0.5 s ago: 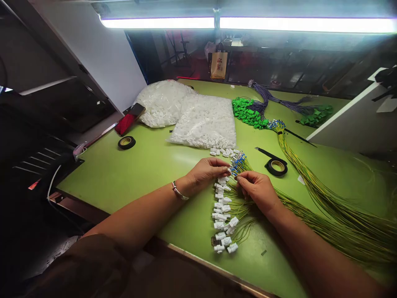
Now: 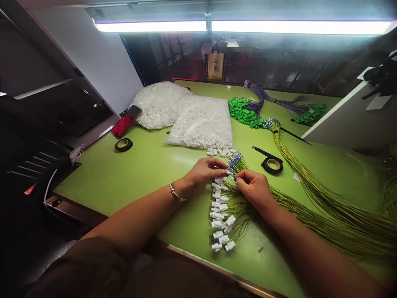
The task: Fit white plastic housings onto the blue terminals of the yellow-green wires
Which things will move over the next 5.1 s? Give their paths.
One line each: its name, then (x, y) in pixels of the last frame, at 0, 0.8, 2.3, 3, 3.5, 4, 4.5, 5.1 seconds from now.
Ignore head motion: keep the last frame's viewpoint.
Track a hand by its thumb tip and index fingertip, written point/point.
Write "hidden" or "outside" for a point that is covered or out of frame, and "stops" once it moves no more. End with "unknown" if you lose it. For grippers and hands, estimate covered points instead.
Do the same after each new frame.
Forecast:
bunch of wires with fitted white housings: (221, 217) (221, 217) (221, 217) (224, 242) (220, 223) stops
white plastic housing: (228, 172) (230, 175) (221, 188) hidden hidden hidden hidden hidden
white plastic housing: hidden hidden hidden hidden hidden hidden (211, 152) (223, 170)
left hand: (230, 173)/(227, 168) (232, 177)/(229, 173) (222, 190)/(224, 186) (219, 199)/(222, 202) (224, 180)/(222, 177) (208, 148)/(208, 150) (210, 154)/(213, 154) (227, 171)/(227, 164)
right hand: (237, 181)/(237, 184) (236, 180)/(237, 186) (238, 177)/(235, 178) (234, 182)/(235, 183) (230, 183)/(231, 177) (234, 174)/(233, 177) (234, 178)/(232, 176) (236, 175)/(236, 177)

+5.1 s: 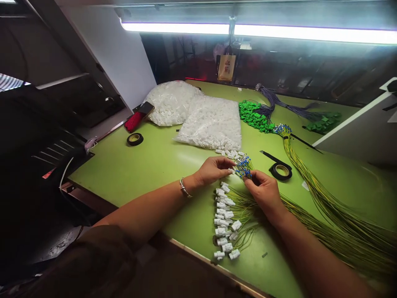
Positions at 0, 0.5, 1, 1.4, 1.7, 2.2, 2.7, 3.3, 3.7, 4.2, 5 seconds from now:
white plastic housing: hidden hidden hidden hidden (221, 153) (233, 170) (232, 172) (235, 174) stops
left hand: (235, 173)/(235, 166) (238, 175)/(235, 173) (243, 175)/(235, 175) (220, 158)/(223, 157) (220, 155)/(222, 157) (236, 168)/(234, 167) (236, 174)/(235, 167) (236, 171)/(233, 171) (236, 169)/(232, 169) (240, 172)/(234, 172) (238, 171)/(234, 171)

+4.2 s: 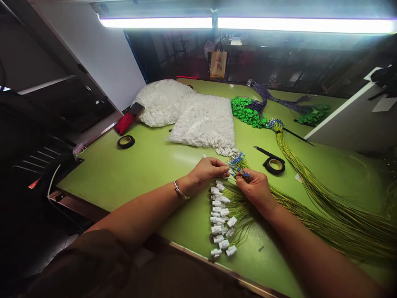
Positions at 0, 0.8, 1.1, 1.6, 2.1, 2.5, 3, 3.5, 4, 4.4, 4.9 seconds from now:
white plastic housing: hidden hidden hidden hidden hidden hidden hidden (217, 152) (229, 168) (229, 169) (231, 173)
left hand: (233, 169)/(228, 169) (231, 168)/(228, 168) (234, 172)/(232, 169) (236, 175)/(232, 172) (235, 173)/(231, 171) (236, 174)/(232, 172) (216, 155)/(223, 153) (215, 156)/(218, 160) (231, 169)/(230, 165) (231, 170)/(230, 166) (233, 175)/(231, 170)
right hand: (237, 177)/(238, 183) (238, 176)/(237, 179) (238, 176)/(237, 180) (237, 178)/(244, 185) (237, 179)/(242, 184) (237, 179)/(242, 185) (238, 174)/(236, 175) (237, 174)/(236, 177) (238, 175)/(238, 178) stops

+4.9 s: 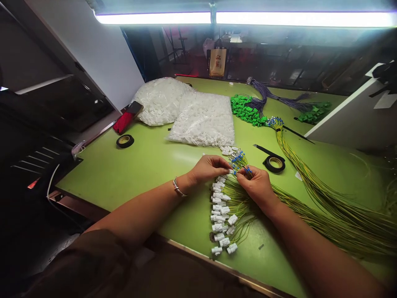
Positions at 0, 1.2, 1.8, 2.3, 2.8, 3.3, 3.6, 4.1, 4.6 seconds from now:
white plastic housing: (231, 171) (220, 185) (220, 185) (220, 185) (220, 185) (220, 185) hidden hidden hidden
white plastic housing: hidden hidden (226, 167) (230, 170) (231, 173) (233, 176) (222, 182) hidden hidden
white plastic housing: hidden hidden hidden hidden hidden hidden hidden (223, 151) (226, 160)
left hand: (232, 173)/(231, 169) (206, 157)/(212, 153) (227, 165)/(228, 163) (228, 171)/(229, 168) (232, 174)/(229, 170) (234, 177)/(231, 173) (223, 177)/(224, 177) (224, 159)/(225, 160) (227, 161)/(228, 161)

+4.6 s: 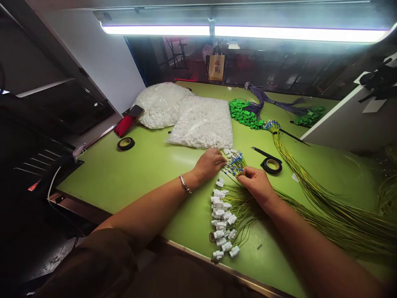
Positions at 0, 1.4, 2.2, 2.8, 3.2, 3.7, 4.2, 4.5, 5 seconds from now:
white plastic housing: (225, 161) (227, 171) (230, 173) (229, 173) (231, 173) (232, 176) (230, 171) stops
left hand: (226, 162)/(227, 163) (230, 167)/(229, 170) (231, 172)/(230, 172) (231, 174)/(229, 170) (232, 175)/(230, 171) (234, 177)/(231, 173) (231, 172)/(230, 171) stops
right hand: (239, 176)/(243, 181) (239, 175)/(239, 180) (237, 177)/(237, 180) (236, 177)/(237, 184) (234, 178)/(237, 185) (234, 177)/(236, 184) (235, 174)/(236, 176) (236, 172)/(239, 179) (236, 173)/(237, 179)

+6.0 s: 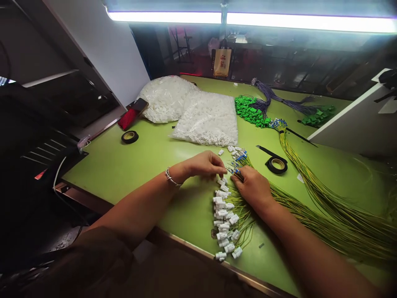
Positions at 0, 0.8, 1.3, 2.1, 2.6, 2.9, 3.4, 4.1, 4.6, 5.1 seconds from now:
bunch of wires with fitted white housings: (225, 222) (225, 222) (225, 222) (225, 222) (225, 222) (228, 231) (226, 222) stops
white plastic housing: (221, 152) (224, 162) (228, 167) (233, 170) (235, 176) (230, 193) hidden hidden hidden hidden
white plastic housing: hidden hidden hidden hidden hidden hidden hidden hidden (231, 148) (223, 154)
left hand: (228, 173)/(224, 177) (226, 163)/(227, 159) (231, 169)/(230, 164) (235, 169)/(232, 171) (238, 178)/(235, 178) (231, 192)/(232, 191) (223, 177)/(227, 163) (231, 171)/(230, 171) (230, 151)/(231, 152) (225, 157)/(224, 156)
right hand: (235, 177)/(238, 179) (239, 175)/(239, 176) (240, 173)/(240, 176) (240, 177)/(239, 176) (237, 179)/(238, 179) (239, 174)/(239, 175) (241, 174)/(244, 179) (236, 175)/(238, 181) (243, 172)/(248, 179) (245, 172)/(250, 178)

